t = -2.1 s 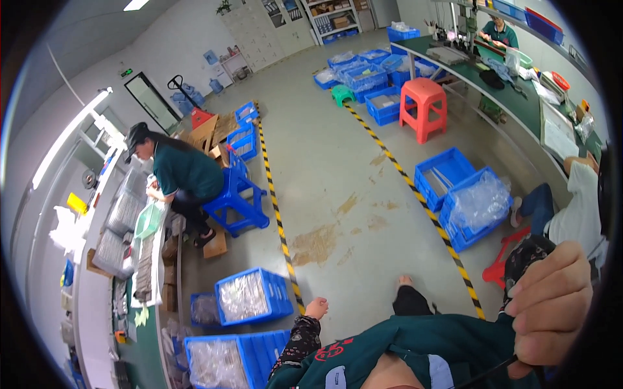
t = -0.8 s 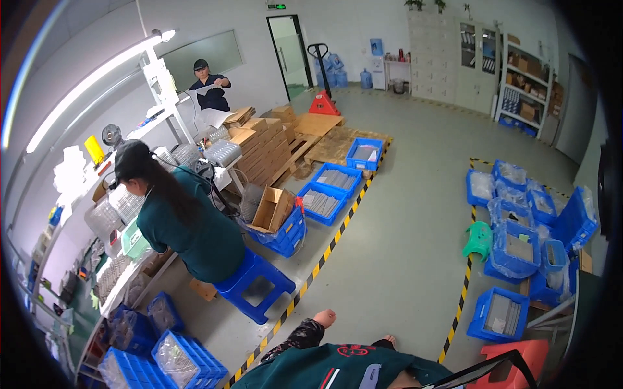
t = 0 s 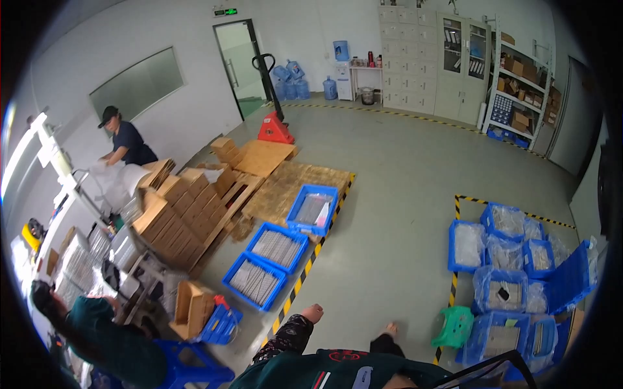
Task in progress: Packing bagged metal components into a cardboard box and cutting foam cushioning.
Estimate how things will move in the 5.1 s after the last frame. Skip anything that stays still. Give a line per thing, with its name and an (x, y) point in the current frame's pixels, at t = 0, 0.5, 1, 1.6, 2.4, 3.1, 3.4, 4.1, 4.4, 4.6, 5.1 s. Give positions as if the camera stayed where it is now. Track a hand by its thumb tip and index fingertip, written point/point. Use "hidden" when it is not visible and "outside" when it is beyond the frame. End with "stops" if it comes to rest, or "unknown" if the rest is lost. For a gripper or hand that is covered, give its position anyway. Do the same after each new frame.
left hand: (322, 314)/(319, 314) (335, 291)/(332, 294) (348, 200)/(346, 204) (342, 201)/(340, 203) (322, 135)/(322, 138) (292, 123)/(293, 126) (293, 126)/(294, 129) (265, 119)/(266, 122) (257, 120)/(258, 122) (263, 127)/(265, 129) (239, 135)/(241, 137)
right hand: (437, 362)/(439, 362) (449, 233)/(450, 234) (440, 242)/(441, 245) (401, 136)/(402, 138) (369, 119)/(371, 120) (337, 117)/(338, 119) (314, 102)/(315, 103) (269, 102)/(268, 104) (259, 109)/(258, 111) (241, 113)/(241, 114) (225, 123)/(225, 125)

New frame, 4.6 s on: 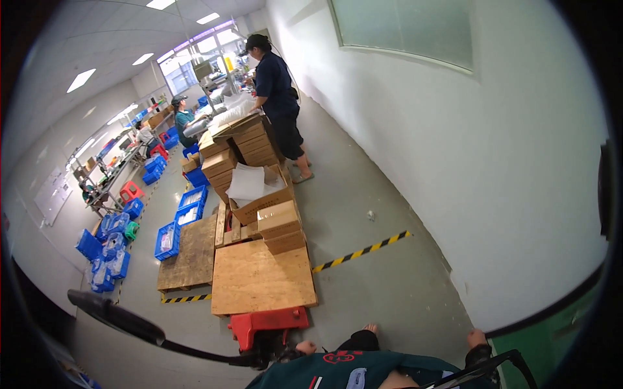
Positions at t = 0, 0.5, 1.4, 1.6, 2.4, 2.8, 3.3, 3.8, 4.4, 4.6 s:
left hand: (316, 346)/(312, 348) (325, 284)/(324, 288) (307, 206)/(304, 209) (302, 188)/(299, 191) (317, 133)/(316, 135) (306, 109)/(306, 111) (282, 150)/(281, 152) (282, 106)/(281, 108) (278, 91)/(276, 91) (272, 89)/(269, 89)
right hand: (466, 339)/(466, 339) (424, 278)/(423, 279) (349, 142)/(349, 144) (340, 102)/(338, 102) (318, 54)/(317, 52) (309, 52)/(309, 49) (298, 53)/(299, 52) (293, 72)/(293, 72) (287, 76)/(286, 77) (284, 79)/(283, 79)

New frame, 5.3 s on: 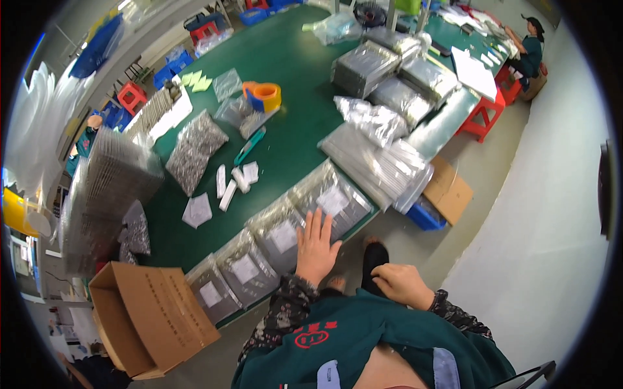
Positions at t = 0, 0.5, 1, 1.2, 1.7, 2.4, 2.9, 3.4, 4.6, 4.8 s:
orange and blue tape dispenser: (262, 96) (262, 96) (262, 96) (262, 96) (262, 96) (262, 96) (262, 96) (260, 99) (351, 151) (339, 149)
left hand: (336, 245)/(324, 218) (348, 230)/(330, 205) (352, 234)/(333, 210) (358, 230)/(336, 206) (357, 233)/(335, 207) (351, 233)/(326, 210) (362, 226)/(338, 207) (373, 223)/(346, 203) (313, 156)/(318, 159) (297, 158)/(298, 162)
right hand: (377, 281)/(376, 276) (402, 209)/(404, 206) (385, 208)/(383, 204) (374, 209)/(378, 206) (365, 222)/(367, 218) (377, 206)/(377, 202) (300, 144)/(294, 138) (252, 110)/(253, 92) (382, 147)/(350, 126) (382, 168)/(338, 143)

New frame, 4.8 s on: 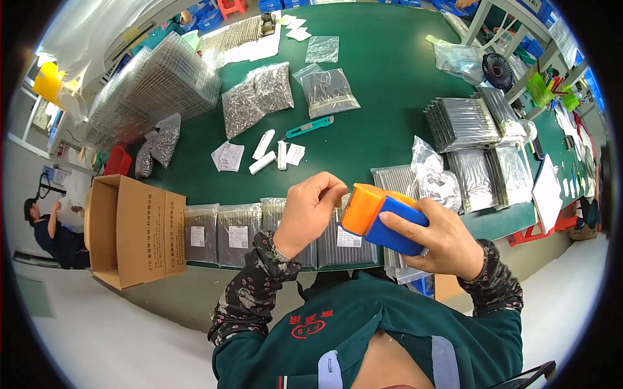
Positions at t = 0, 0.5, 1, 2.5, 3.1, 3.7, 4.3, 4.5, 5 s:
orange and blue tape dispenser: (384, 218) (396, 212) (384, 212) (377, 135) stops
clear tape strip: hidden (320, 189) (312, 192) (353, 231) (349, 236) (350, 233) (346, 231) (347, 231) (340, 231)
left hand: (343, 190)/(342, 192) (287, 182)/(289, 189) (276, 181)/(276, 184) (333, 233)/(330, 234) (334, 235)/(329, 234) (337, 237)/(332, 238) stops
right hand: (408, 254)/(386, 217) (421, 248)/(401, 207) (412, 235)/(383, 209) (367, 240)/(368, 239) (363, 240)/(369, 230) (361, 238)/(367, 226) (359, 235)/(364, 224) (359, 235)/(367, 222) (348, 242)/(350, 218)

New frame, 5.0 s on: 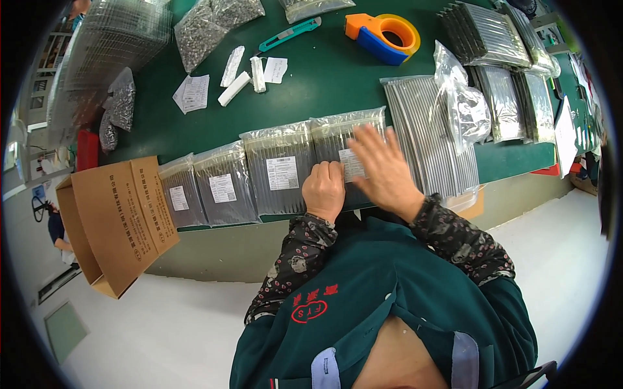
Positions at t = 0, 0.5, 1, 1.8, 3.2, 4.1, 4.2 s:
orange and blue tape dispenser: (385, 37) (385, 37) (385, 37) (390, 37) (332, 106) (360, 43) (360, 43)
clear tape strip: hidden hidden hidden hidden (292, 130) (259, 191) (261, 192)
left hand: (342, 166)/(336, 172) (335, 168)/(332, 165) (300, 191)/(284, 170) (285, 193)/(274, 176) (314, 147)/(314, 142) (256, 197)/(249, 197) (255, 197)/(249, 197)
right hand: (360, 174)/(361, 143) (346, 191)/(344, 150) (331, 201)/(327, 159) (378, 48)/(383, 17) (360, 136)/(326, 95) (304, 192)/(301, 186) (306, 187)/(307, 185)

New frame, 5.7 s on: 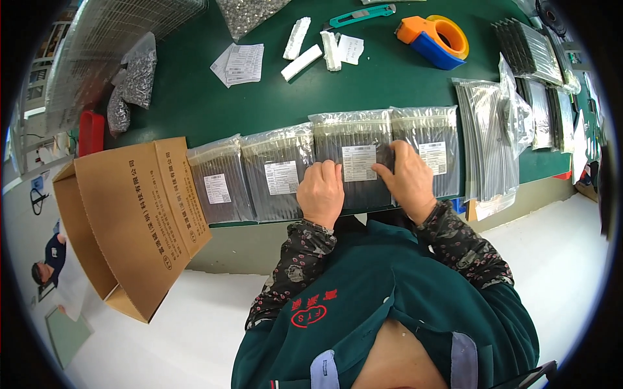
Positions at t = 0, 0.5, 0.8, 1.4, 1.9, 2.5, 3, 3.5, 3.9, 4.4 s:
orange and blue tape dispenser: (434, 41) (434, 41) (434, 41) (434, 41) (433, 39) (422, 162) (434, 179) (388, 104) (432, 45) (416, 52)
clear tape strip: (359, 164) (344, 172) (350, 169) (360, 163) stops
clear tape strip: hidden hidden hidden hidden hidden hidden (333, 139) (350, 123) (288, 191) (279, 203)
right hand: (386, 162)/(394, 150) (340, 197)/(339, 151) (342, 196)/(340, 150) (333, 209)/(321, 170) (428, 59)/(438, 33) (453, 174)/(440, 131) (456, 209)/(441, 175) (399, 133)/(381, 83) (409, 73)/(410, 39) (311, 200)/(314, 198)

